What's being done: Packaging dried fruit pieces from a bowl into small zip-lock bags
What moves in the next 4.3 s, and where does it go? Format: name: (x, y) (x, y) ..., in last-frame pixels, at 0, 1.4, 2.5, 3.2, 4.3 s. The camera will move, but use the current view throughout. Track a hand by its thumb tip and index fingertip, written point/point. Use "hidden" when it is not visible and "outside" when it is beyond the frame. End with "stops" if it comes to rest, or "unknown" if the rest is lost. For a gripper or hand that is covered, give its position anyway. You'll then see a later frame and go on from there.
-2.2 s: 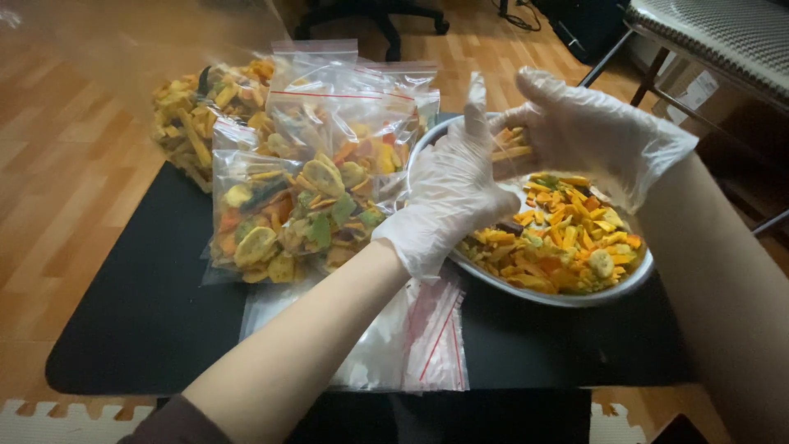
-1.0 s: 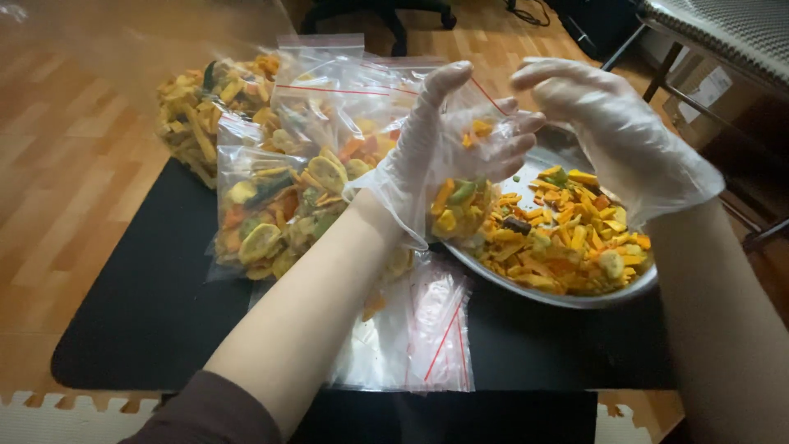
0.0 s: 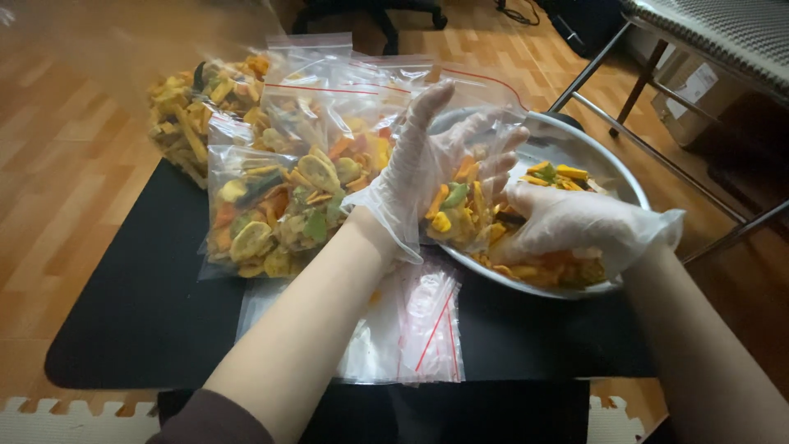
left hand: (448, 86)/(510, 112) (465, 97)/(524, 126) (466, 93)/(524, 118) (476, 135)/(501, 144) (483, 82)/(486, 86)
right hand: (493, 262)/(481, 214) (512, 88)/(482, 78) (505, 42)/(465, 85) (534, 47)/(518, 60) (519, 185)/(511, 161)

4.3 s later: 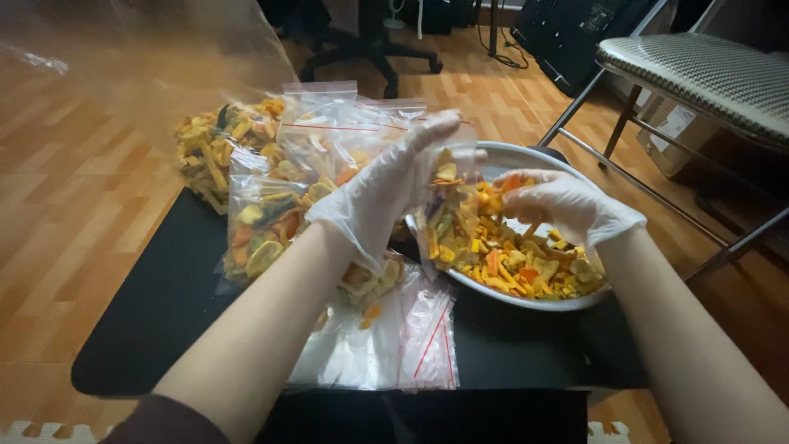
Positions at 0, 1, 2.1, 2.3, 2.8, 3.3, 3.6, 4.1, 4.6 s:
small clear zip-lock bag of dried fruit: (451, 197) (472, 167) (493, 202) (495, 208) (497, 206) (509, 218) (502, 215) (494, 211) (491, 200)
handful of dried fruit pieces: hidden hidden hidden hidden (553, 210) (558, 171) (539, 172) (516, 158) (504, 149)
left hand: (462, 120)/(470, 122) (480, 138)/(478, 121) (487, 178)/(508, 176) (498, 190)/(524, 191) (529, 178)/(522, 178) (545, 194)/(544, 185) (533, 195)/(534, 178) (521, 187)/(521, 165) (512, 166)/(500, 168)
right hand: (504, 206)/(497, 186) (520, 163)/(511, 176) (528, 257)/(518, 217) (518, 247)/(507, 223) (539, 203)/(540, 187) (528, 165)/(552, 152) (506, 172)/(519, 154) (501, 189)/(509, 173) (506, 156)/(509, 124)

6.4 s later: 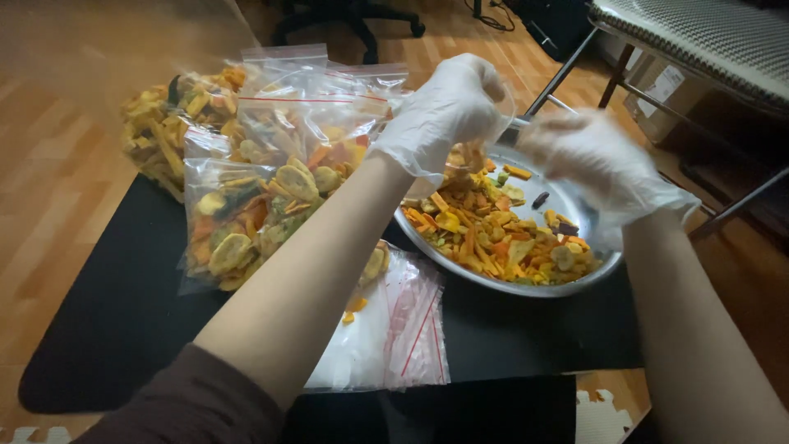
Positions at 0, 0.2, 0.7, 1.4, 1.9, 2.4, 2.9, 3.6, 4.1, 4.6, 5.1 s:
small clear zip-lock bag of dried fruit: (469, 160) (474, 155) (474, 161) (479, 164) (479, 164) (478, 153) (478, 161) (479, 162) (473, 159) (511, 134) (464, 144)
handful of dried fruit pieces: hidden hidden (537, 149) (533, 73) hidden hidden hidden hidden hidden hidden hidden
handful of dried fruit pieces: hidden hidden hidden hidden hidden hidden (534, 160) (522, 89) hidden hidden hidden
left hand: (510, 134)/(506, 103) (515, 111)/(518, 89) (493, 122)/(508, 107) (510, 121)/(511, 118) (503, 113)/(514, 108) (502, 115)/(501, 111) (517, 120)/(509, 112) (515, 109)/(512, 103) (522, 119)/(517, 100) (486, 60)/(510, 69) (482, 144)/(477, 138)
right hand: (523, 151)/(525, 127) (472, 222)/(491, 189) (519, 160)/(525, 145) (509, 83)/(519, 63) (496, 136)/(501, 116) (463, 226)/(473, 188) (525, 187)/(521, 167) (511, 118)/(518, 83) (546, 122)/(534, 72) (535, 92)/(533, 98) (472, 125)/(472, 129)

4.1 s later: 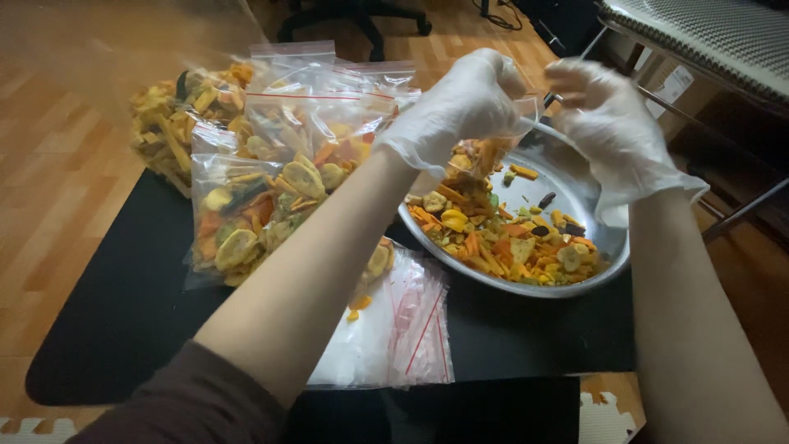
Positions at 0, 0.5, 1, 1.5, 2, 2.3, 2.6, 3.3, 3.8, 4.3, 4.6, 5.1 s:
small clear zip-lock bag of dried fruit: (481, 158) (520, 133) (472, 143) (470, 154) (457, 166) (459, 166) (466, 167) (474, 178) stops
handful of dried fruit pieces: hidden hidden hidden hidden hidden hidden (528, 140) (518, 111) (491, 96) hidden hidden hidden
left hand: (531, 119)/(526, 99) (498, 57)/(520, 67) (491, 143)/(485, 137) (494, 164)/(487, 148) (483, 145)/(469, 142) (488, 184)/(448, 122) (478, 205)/(465, 123) (475, 213)/(482, 188) (473, 219)/(478, 189) (476, 218)/(482, 186) (475, 214)/(476, 186) (486, 211)/(487, 182)
right hand: (555, 122)/(544, 71) (545, 91)/(543, 97) (480, 124)/(480, 128) (474, 134)/(479, 131) (463, 211)/(465, 171) (459, 219)/(464, 203) (522, 166)/(515, 141) (507, 101)/(501, 114) (498, 87)/(490, 104) (517, 85)/(505, 141) (518, 60)/(501, 145) (478, 171)/(471, 159)

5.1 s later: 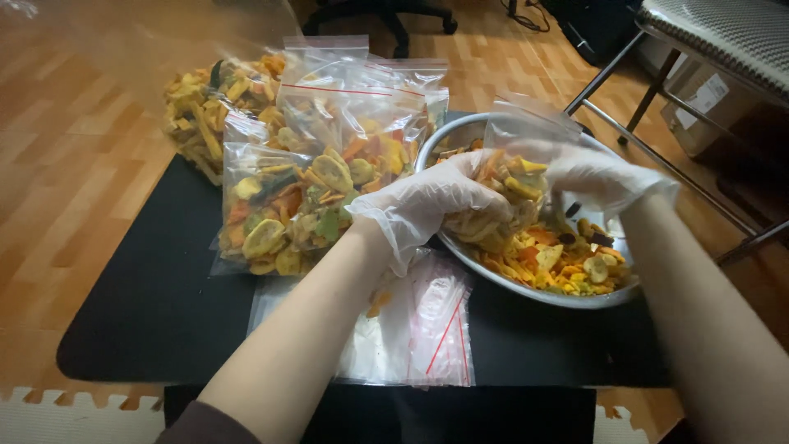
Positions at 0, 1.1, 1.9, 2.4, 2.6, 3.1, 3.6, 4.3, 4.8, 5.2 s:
small clear zip-lock bag of dried fruit: (512, 175) (508, 177) (509, 177) (501, 167) (492, 179) stops
handful of dried fruit pieces: hidden (540, 84) (537, 131) hidden hidden hidden hidden hidden hidden hidden
left hand: (519, 214)/(522, 185) (505, 216)/(511, 191) (505, 216)/(502, 193) (518, 179)/(520, 157) (514, 122)/(504, 121) (482, 106)/(463, 114) (486, 92)/(472, 97) (470, 110)/(466, 112) stops
right hand: (512, 172)/(503, 160) (546, 88)/(547, 79) (546, 111)/(528, 115) (562, 81)/(552, 100) (518, 114)/(514, 116) (494, 127)/(499, 129) (505, 118)/(514, 119) (519, 120)/(532, 123) (517, 117)/(528, 125) (498, 116)/(511, 124)

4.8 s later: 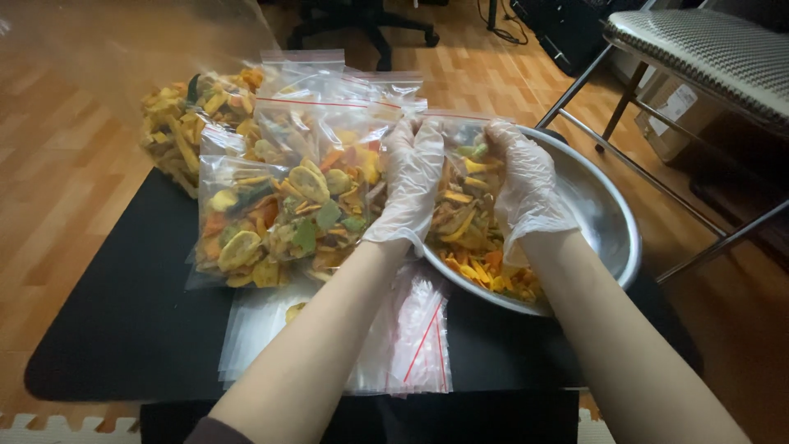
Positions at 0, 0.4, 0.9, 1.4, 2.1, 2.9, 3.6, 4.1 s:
left hand: (437, 121)/(439, 126) (441, 119)/(442, 123) (464, 129)/(456, 125) (469, 127)/(444, 113) (462, 120)/(440, 109) (457, 115)/(437, 110) (460, 128)/(438, 110) (447, 113)/(430, 106)
right hand: (486, 128)/(497, 135) (466, 127)/(479, 135) (455, 125)/(470, 130) (469, 125)/(487, 132) (479, 123)/(493, 132) (462, 127)/(482, 133) (465, 128)/(484, 133) (483, 125)/(494, 128)

